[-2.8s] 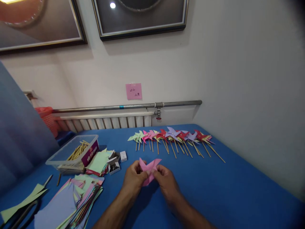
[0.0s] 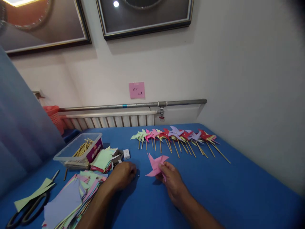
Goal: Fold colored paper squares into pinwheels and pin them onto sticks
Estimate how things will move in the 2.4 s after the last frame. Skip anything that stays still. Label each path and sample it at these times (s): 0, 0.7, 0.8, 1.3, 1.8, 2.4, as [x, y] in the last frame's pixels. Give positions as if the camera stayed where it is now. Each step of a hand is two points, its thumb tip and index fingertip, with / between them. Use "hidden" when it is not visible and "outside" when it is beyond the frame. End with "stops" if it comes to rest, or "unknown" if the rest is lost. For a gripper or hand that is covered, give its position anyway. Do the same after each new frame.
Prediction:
left hand: [130, 175]/[134, 178] [135, 174]/[138, 178] [136, 173]/[138, 177] [136, 172]/[136, 175] [149, 174]/[152, 178] [148, 171]/[151, 175]
right hand: [155, 163]/[161, 170] [155, 163]/[160, 170] [154, 163]/[161, 171] [154, 163]/[160, 171] [152, 165]/[157, 172] [150, 166]/[153, 172]

